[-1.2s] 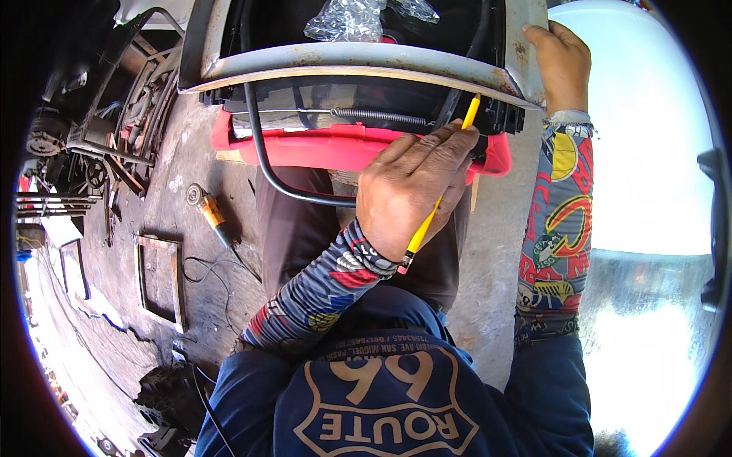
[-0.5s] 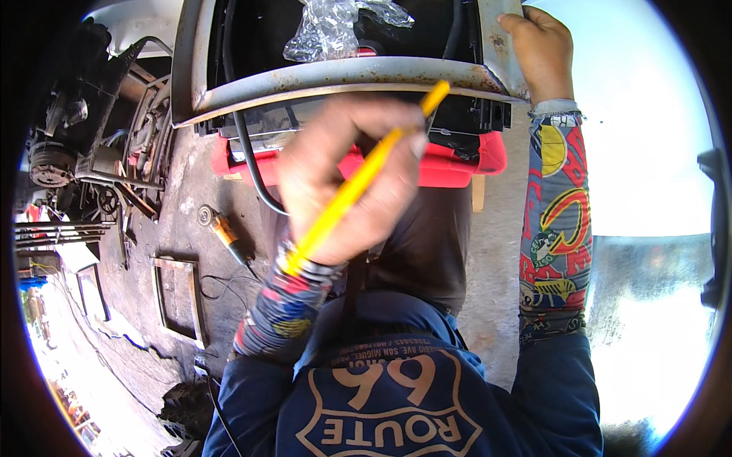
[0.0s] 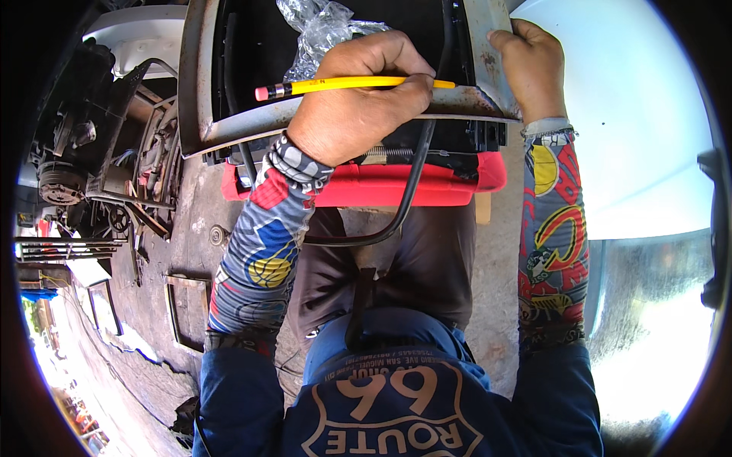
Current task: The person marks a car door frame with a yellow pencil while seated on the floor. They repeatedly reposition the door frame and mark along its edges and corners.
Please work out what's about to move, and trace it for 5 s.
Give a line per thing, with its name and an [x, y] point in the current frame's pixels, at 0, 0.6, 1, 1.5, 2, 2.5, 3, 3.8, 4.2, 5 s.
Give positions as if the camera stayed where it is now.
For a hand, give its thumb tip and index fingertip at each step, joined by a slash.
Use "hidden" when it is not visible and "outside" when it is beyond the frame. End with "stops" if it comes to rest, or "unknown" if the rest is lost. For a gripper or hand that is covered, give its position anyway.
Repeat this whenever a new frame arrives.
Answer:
yellow pencil: [357, 82] [358, 82] [355, 83] [356, 88] [300, 77] [142, 146] [168, 117] [177, 113] stops
left hand: [423, 82]/[424, 79] [426, 85]/[423, 84] [421, 84]/[422, 83] [420, 83]/[422, 84] [337, 50]/[361, 40] [167, 96]/[178, 123] [213, 96]/[201, 120] stops
right hand: [495, 32]/[499, 26] [505, 37]/[499, 34] [506, 37]/[498, 35] [499, 31]/[498, 26] [498, 32]/[502, 32] [516, 39]/[517, 36] [518, 37]/[518, 37] [518, 36]/[523, 35] stops

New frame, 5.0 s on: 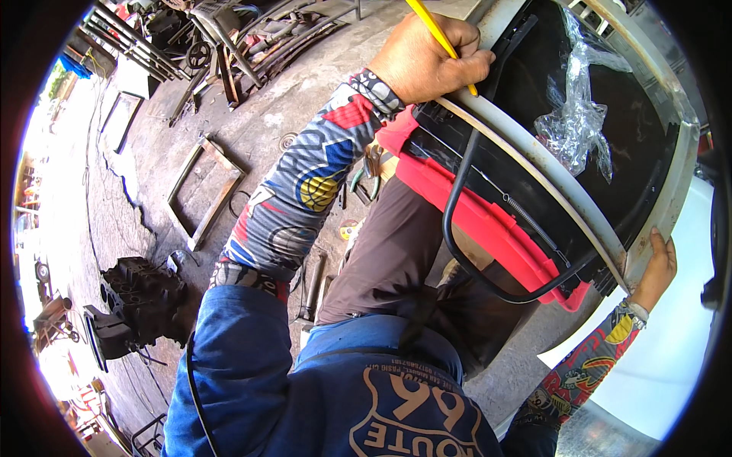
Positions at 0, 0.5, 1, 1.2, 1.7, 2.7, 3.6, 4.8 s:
yellow pencil: [440, 38] [444, 40] [443, 40] [438, 40] [438, 41] [417, 218] [550, 311] [371, 243]
left hand: [491, 60]/[457, 70] [491, 61]/[460, 70] [491, 61]/[458, 72] [489, 59]/[456, 72] [488, 58]/[452, 70] [452, 193]/[447, 169] [547, 311]/[577, 291] [465, 287]/[453, 225]
right hand: [657, 230]/[657, 226] [657, 230]/[657, 227] [657, 231]/[657, 227] [657, 231]/[657, 227] [657, 230]/[657, 226] [655, 225]/[655, 218] [655, 220]/[653, 215] [644, 216]/[649, 201]

